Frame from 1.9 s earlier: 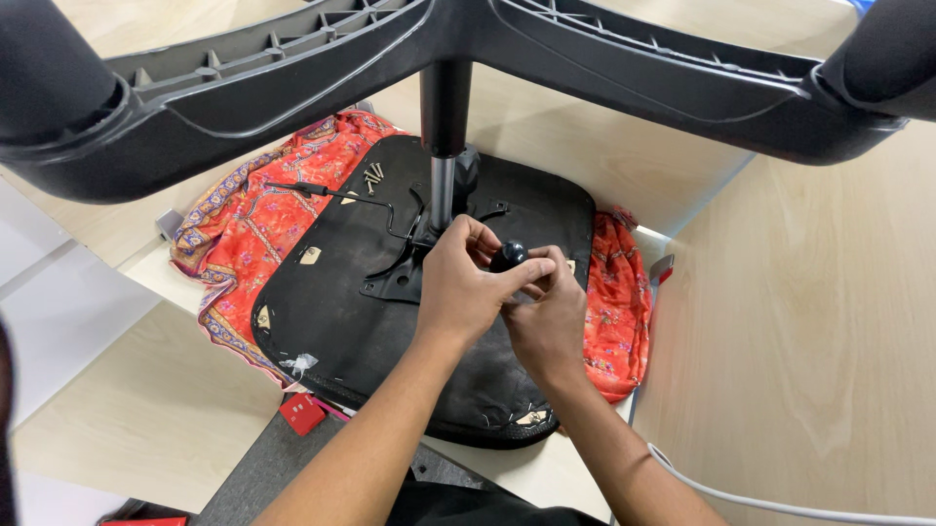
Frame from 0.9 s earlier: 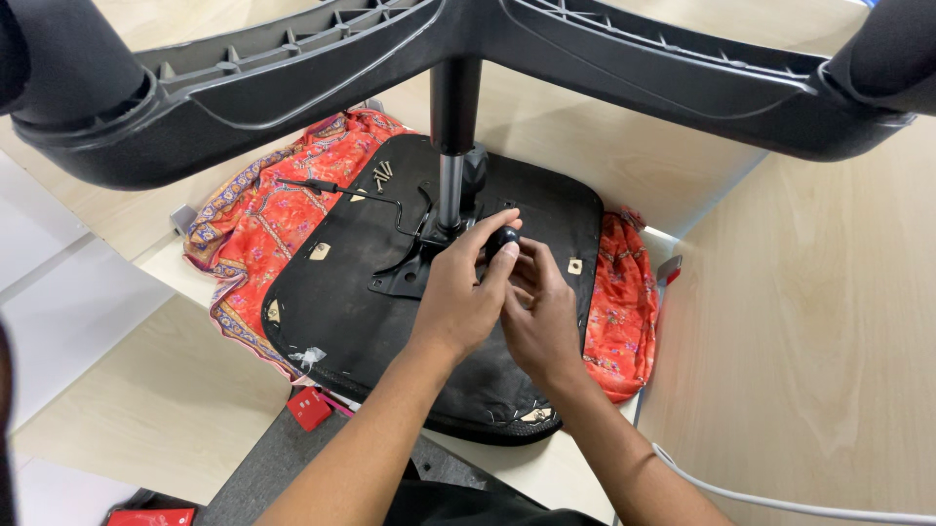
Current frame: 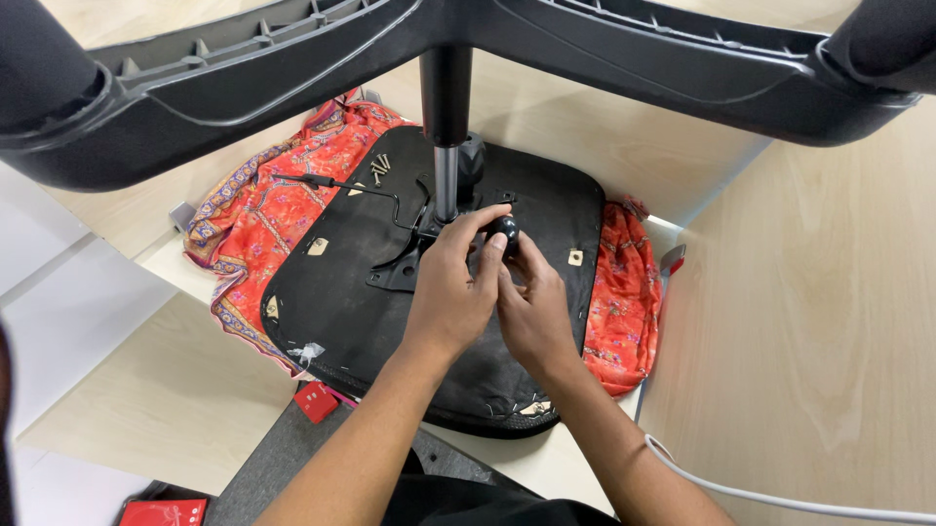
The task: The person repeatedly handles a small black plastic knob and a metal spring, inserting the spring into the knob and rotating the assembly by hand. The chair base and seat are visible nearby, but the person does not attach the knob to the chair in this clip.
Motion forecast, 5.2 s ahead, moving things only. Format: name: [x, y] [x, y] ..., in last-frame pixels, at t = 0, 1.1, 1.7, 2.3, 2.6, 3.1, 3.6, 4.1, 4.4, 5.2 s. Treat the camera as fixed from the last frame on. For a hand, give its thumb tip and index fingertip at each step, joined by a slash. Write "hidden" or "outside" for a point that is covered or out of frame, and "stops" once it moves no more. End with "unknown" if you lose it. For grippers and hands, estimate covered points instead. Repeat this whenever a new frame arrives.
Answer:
black knob-handled screwdriver: [500, 237] [483, 243] [486, 245] [472, 236] [486, 237] [502, 237] [481, 231] [480, 231] [471, 237] [480, 240]
left hand: [499, 239]/[500, 212] [507, 246]/[495, 205] [508, 249]/[487, 226] [488, 234]/[460, 227] [504, 242]/[475, 219] [493, 238]/[510, 200] [487, 233]/[475, 203] [488, 233]/[485, 189] [496, 239]/[476, 213] [498, 241]/[485, 213]
right hand: [492, 257]/[491, 234] [480, 268]/[485, 243] [486, 270]/[493, 246] [470, 297]/[483, 246] [493, 279]/[491, 253] [497, 272]/[495, 252] [476, 266]/[487, 238] [478, 257]/[486, 222] [479, 270]/[484, 239] [482, 272]/[486, 241]

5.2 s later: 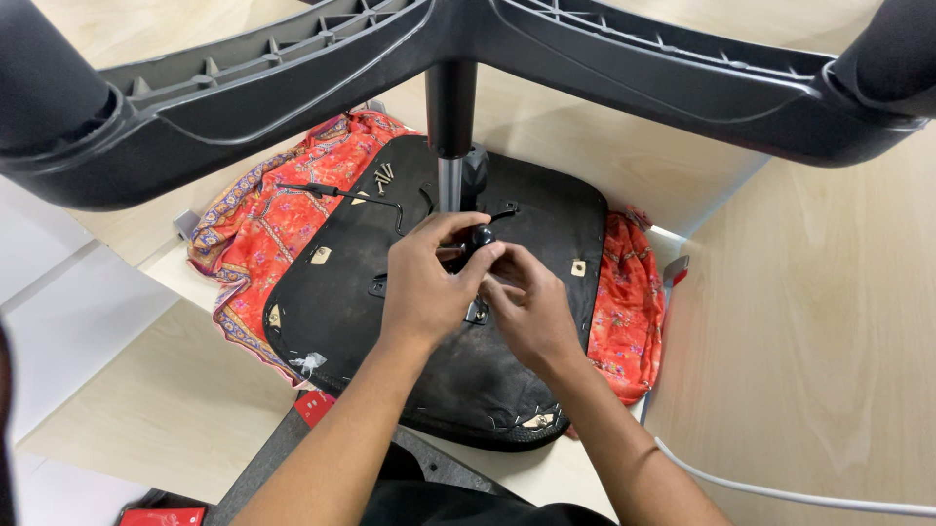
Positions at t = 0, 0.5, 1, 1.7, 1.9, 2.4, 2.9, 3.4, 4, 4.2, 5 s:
black knob-handled screwdriver: [478, 245] [486, 249] [477, 245] [482, 255] [472, 257] [470, 261] [496, 250] [491, 259] [487, 256] [470, 246] [472, 255]
left hand: [496, 247]/[484, 218] [499, 253]/[502, 217] [501, 250]/[477, 227] [500, 259]/[488, 222] [478, 256]/[497, 222] [503, 262]/[467, 245] [492, 262]/[503, 213] [510, 263]/[479, 233] [486, 263]/[504, 224] [493, 254]/[477, 224] [482, 258]/[477, 229]
right hand: [480, 277]/[484, 246] [478, 275]/[475, 253] [478, 271]/[489, 245] [478, 276]/[487, 245] [468, 278]/[475, 234] [460, 291]/[475, 253] [486, 271]/[483, 246] [481, 279]/[494, 249] stops

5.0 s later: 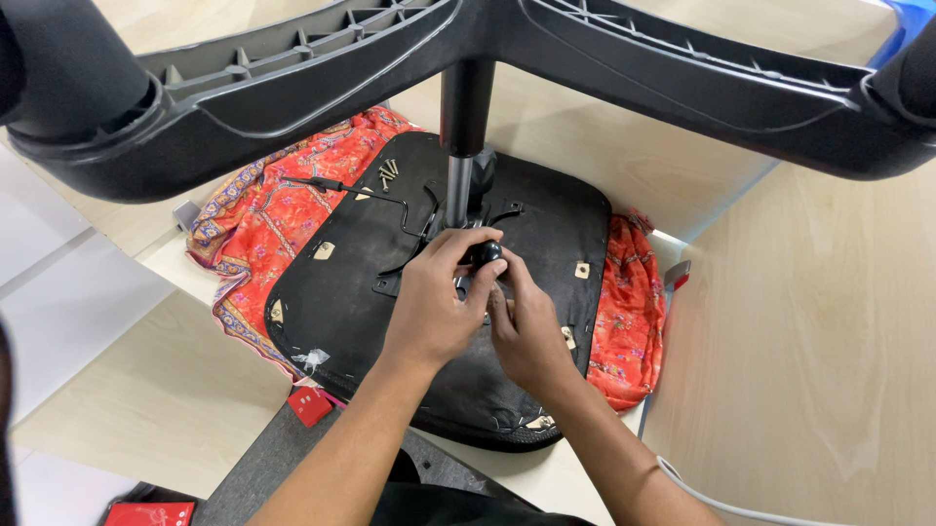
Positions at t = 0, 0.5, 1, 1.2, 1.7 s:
black knob-handled screwdriver: [486, 259] [441, 261] [415, 260] [408, 268] [382, 293]
left hand: [497, 262]/[493, 233] [430, 240]/[417, 226] [404, 238]/[387, 227] [396, 247]/[380, 235] [368, 271]/[352, 260]
right hand: [489, 283]/[487, 246] [531, 295]/[514, 281] [486, 321]/[488, 303] [482, 320]/[484, 307] [480, 313]/[489, 307]

